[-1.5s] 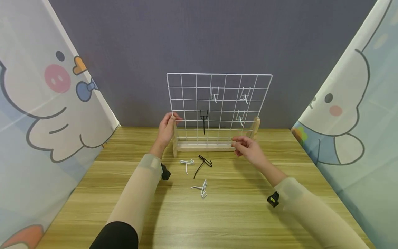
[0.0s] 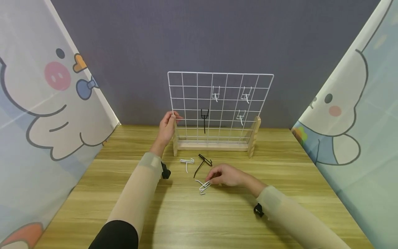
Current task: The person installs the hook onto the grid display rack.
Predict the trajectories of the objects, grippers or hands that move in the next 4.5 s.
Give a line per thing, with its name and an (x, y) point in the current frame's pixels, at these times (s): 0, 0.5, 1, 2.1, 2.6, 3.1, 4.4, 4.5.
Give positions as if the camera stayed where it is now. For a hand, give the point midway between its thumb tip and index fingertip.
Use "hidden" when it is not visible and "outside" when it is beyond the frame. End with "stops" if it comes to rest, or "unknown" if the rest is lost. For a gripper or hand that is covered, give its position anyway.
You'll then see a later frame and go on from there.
white wire hook: (204, 186) (215, 183) (215, 183) (214, 185) (214, 184) (215, 180) (215, 142) (218, 138)
right hand: (208, 186) (219, 184) (220, 188) (214, 183) (217, 188) (218, 185) (219, 147) (223, 142)

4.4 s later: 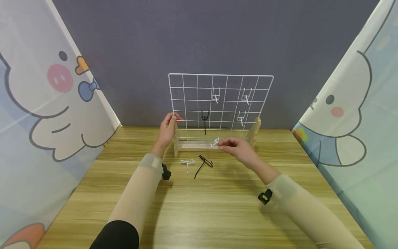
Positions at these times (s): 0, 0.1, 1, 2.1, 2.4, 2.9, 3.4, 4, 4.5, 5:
white wire hook: (215, 143) (219, 139) (256, 108) (256, 105) (257, 105) (257, 105) (256, 106) stops
right hand: (219, 148) (223, 143) (259, 111) (259, 106) (260, 107) (259, 106) (257, 108) (259, 108) (258, 123) (225, 153)

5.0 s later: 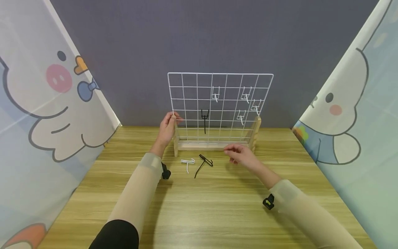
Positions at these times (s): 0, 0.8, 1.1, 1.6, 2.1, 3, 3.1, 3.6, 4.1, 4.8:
black wire hook: (203, 162) (203, 162) (204, 161) (204, 163) (211, 166) (216, 168) stops
right hand: (225, 152) (211, 165) (211, 164) (211, 164) (216, 163) (223, 169) (221, 172) (219, 176) stops

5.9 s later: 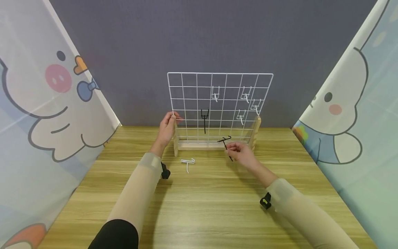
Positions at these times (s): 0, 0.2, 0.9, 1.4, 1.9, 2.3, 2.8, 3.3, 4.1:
black wire hook: (225, 143) (225, 140) (215, 129) (199, 116) (192, 107) (191, 106) (191, 106) stops
right hand: (227, 150) (227, 147) (215, 137) (198, 125) (190, 113) (187, 110) (186, 111) (186, 112) (193, 121)

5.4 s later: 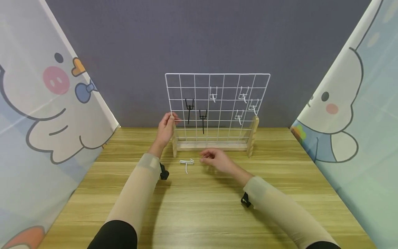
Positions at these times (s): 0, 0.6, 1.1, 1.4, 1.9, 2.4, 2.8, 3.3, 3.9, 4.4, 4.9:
white wire hook: (187, 163) (187, 163) (187, 163) (187, 162) (188, 165) (190, 168) (191, 170) (190, 171) (190, 171) (191, 171) (192, 167)
right hand: (199, 160) (191, 161) (189, 163) (189, 163) (189, 163) (189, 165) (188, 166) (194, 171) (191, 176) (193, 176) (194, 173)

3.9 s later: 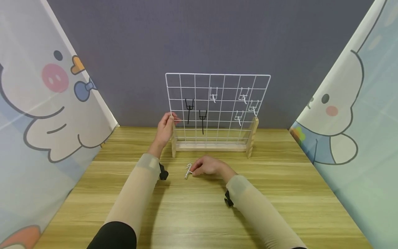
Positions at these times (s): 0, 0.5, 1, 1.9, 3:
white wire hook: (188, 172) (190, 171) (191, 167) (217, 138) (225, 125)
right hand: (190, 176) (191, 176) (193, 173) (216, 142) (224, 126)

